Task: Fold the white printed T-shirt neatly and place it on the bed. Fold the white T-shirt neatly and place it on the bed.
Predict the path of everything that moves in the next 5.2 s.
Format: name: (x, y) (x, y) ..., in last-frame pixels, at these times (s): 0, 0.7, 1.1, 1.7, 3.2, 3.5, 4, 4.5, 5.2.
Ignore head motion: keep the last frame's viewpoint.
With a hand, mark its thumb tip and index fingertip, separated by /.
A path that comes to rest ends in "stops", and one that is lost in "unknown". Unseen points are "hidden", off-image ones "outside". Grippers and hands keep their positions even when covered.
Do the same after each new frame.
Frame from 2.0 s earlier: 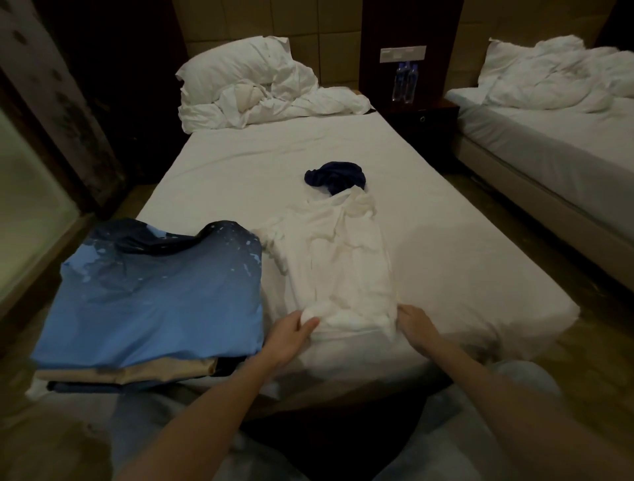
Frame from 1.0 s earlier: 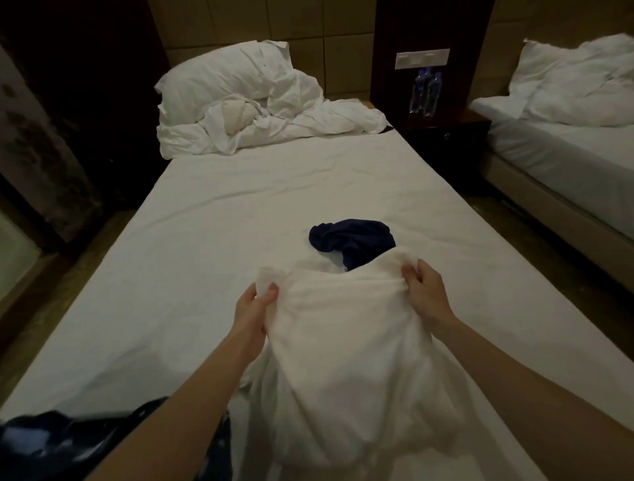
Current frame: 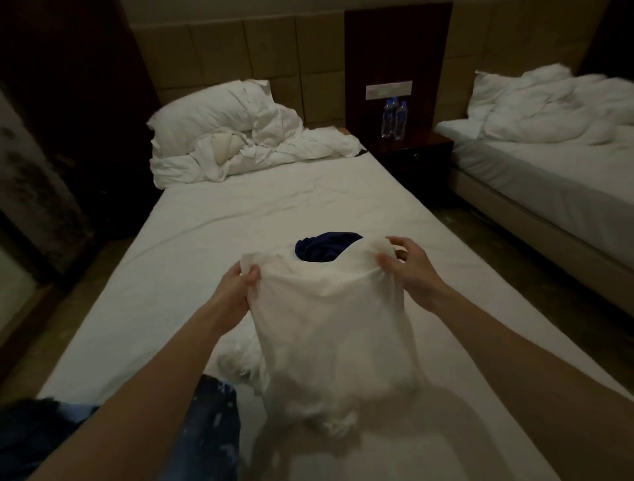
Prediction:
white printed T-shirt: (335, 332) outside outside outside outside outside stops
plain white T-shirt: (241, 362) (241, 362) (241, 362) (241, 362) (241, 362) (241, 362) (309, 350) (330, 341) (342, 357)
left hand: (259, 267)/(265, 262) (148, 400)/(148, 372) outside unknown
right hand: (377, 255)/(384, 242) (457, 326)/(449, 304) (521, 464)/(506, 422) outside (216, 409)/(230, 370) (310, 440)/(317, 395) (354, 338)/(358, 356) (397, 310)/(390, 320) (387, 370)/(391, 338)

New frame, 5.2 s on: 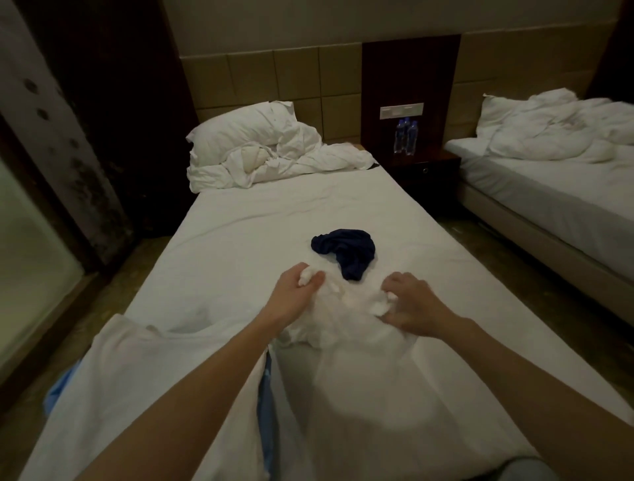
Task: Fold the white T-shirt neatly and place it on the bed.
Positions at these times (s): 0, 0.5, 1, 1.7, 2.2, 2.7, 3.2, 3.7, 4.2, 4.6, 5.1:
plain white T-shirt: (345, 315) (335, 332) (352, 336) (345, 338) (343, 336) (337, 327) (334, 359) (338, 331) (356, 314) (347, 315) (378, 306)
left hand: (321, 273)/(312, 287) (303, 330)/(294, 312) (302, 301)/(298, 304) (302, 273)/(300, 266) (326, 329)/(312, 281) (278, 286)/(275, 299) (320, 306)/(327, 297) (265, 287)/(257, 293) (237, 228)/(247, 228) (167, 101)/(181, 139) outside
right hand: (377, 315)/(382, 295) (379, 328)/(372, 313) (308, 323)/(311, 290) (373, 275)/(372, 287) (333, 264)/(321, 253) (389, 288)/(376, 271) (332, 319)/(325, 310) (378, 242)/(380, 256) (416, 200)/(415, 223) (528, 72)/(505, 87) outside

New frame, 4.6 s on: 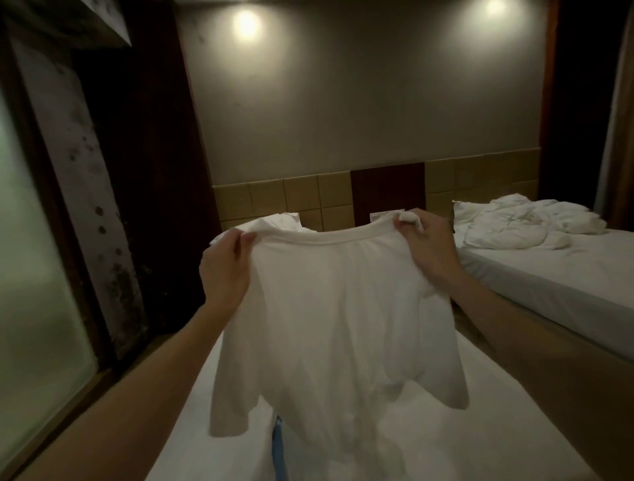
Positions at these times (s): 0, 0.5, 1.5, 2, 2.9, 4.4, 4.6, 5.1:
plain white T-shirt: (337, 347) (352, 332) (356, 399) (360, 409) (350, 404) (374, 465) (372, 451) (372, 441)
left hand: (249, 232)/(250, 247) (240, 180)/(234, 198) (304, 338)/(309, 339) (309, 357)/(301, 349) (281, 366)/(285, 368) outside outside outside
right hand: (397, 216)/(391, 220) (413, 174)/(417, 190) (374, 321)/(375, 326) (384, 347)/(389, 340) (362, 325)/(362, 342) outside/(439, 473) outside outside

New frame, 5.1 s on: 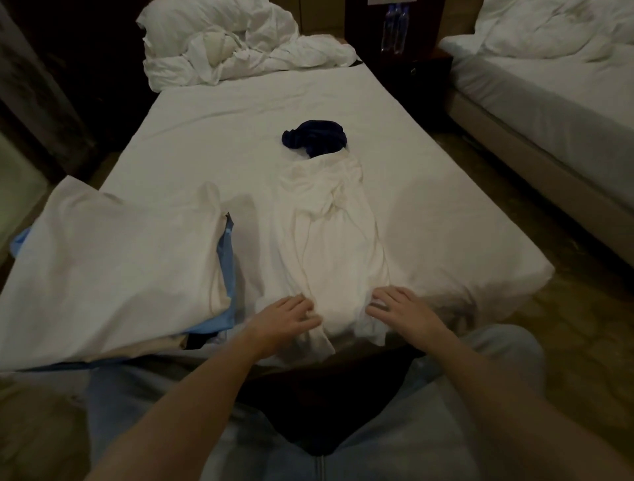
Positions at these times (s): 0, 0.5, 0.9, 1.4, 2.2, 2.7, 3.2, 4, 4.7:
plain white T-shirt: (330, 248) (329, 227) (324, 196) (321, 202) (313, 177) (300, 175) (236, 191) (125, 269) (148, 286)
left hand: (283, 343)/(313, 321) (302, 262)/(302, 278) (268, 174)/(280, 182) (273, 157)/(273, 163) (257, 138)/(254, 140) (211, 104)/(216, 105) (62, 74)/(79, 79) outside (126, 233)/(124, 212)
right hand: (400, 330)/(379, 318) (368, 271)/(376, 282) (360, 157)/(362, 169) (340, 146)/(345, 153) (340, 120)/(336, 118) (355, 93)/(357, 91) (290, 57)/(290, 60) (153, 171)/(157, 167) (114, 238)/(143, 207)

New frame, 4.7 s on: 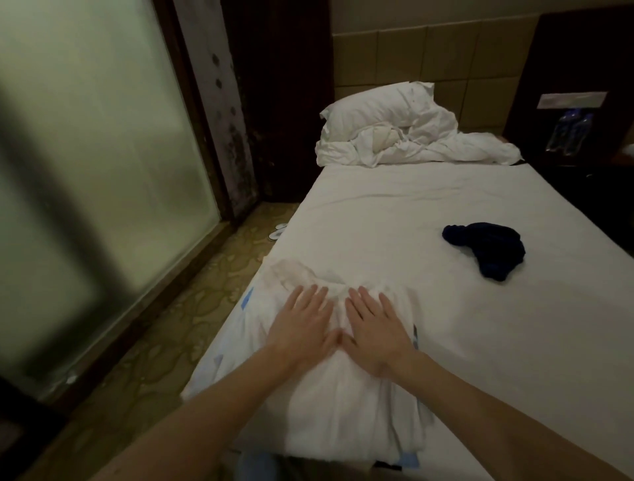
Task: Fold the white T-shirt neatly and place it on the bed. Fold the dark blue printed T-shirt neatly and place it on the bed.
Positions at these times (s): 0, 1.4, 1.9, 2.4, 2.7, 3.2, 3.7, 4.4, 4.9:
plain white T-shirt: (332, 372) hidden hidden (373, 295) stops
dark blue printed T-shirt: (490, 247) (490, 247) (496, 249) (538, 316) (528, 341) (514, 301) (521, 304) (510, 330) (530, 348)
left hand: (342, 323)/(334, 296) (476, 265)/(469, 247) (498, 263)/(495, 255) (545, 273)/(527, 260) (553, 285)/(529, 283) (495, 191)/(484, 219) (492, 197)/(488, 235) (497, 218)/(501, 251) (545, 255)/(540, 252)
right hand: (336, 328)/(347, 293) (499, 274)/(499, 260) (506, 238)/(502, 253) (568, 247)/(552, 245) (573, 246)/(570, 262) (588, 250)/(564, 233) (569, 207)/(555, 233) (530, 274)/(526, 226) (544, 217)/(544, 231)

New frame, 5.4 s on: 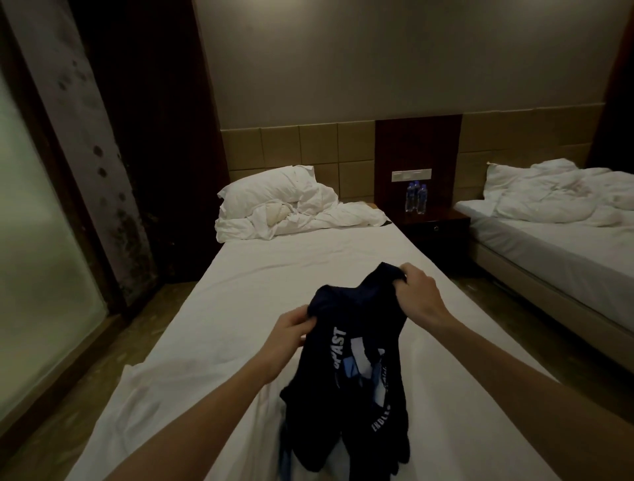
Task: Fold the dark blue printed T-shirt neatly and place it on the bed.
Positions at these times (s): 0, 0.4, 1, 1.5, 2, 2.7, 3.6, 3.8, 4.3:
dark blue printed T-shirt: (355, 372) (343, 393) (358, 373) (343, 380) (362, 390) (373, 387) (370, 358) (362, 362) (356, 389)
left hand: (316, 318)/(329, 310) (361, 309)/(349, 309) (297, 350)/(301, 343) (322, 311)/(314, 323) (286, 330)/(280, 329) (261, 261)/(261, 253) (312, 258)/(311, 266) (317, 281)/(313, 291) (324, 325)/(319, 331)
right hand: (399, 279)/(394, 283) (344, 320)/(337, 306) (415, 289)/(407, 273) (373, 303)/(373, 309) (394, 353)/(398, 305) (434, 299)/(430, 275) (417, 253)/(423, 266) (391, 276)/(397, 281) (376, 323)/(384, 330)

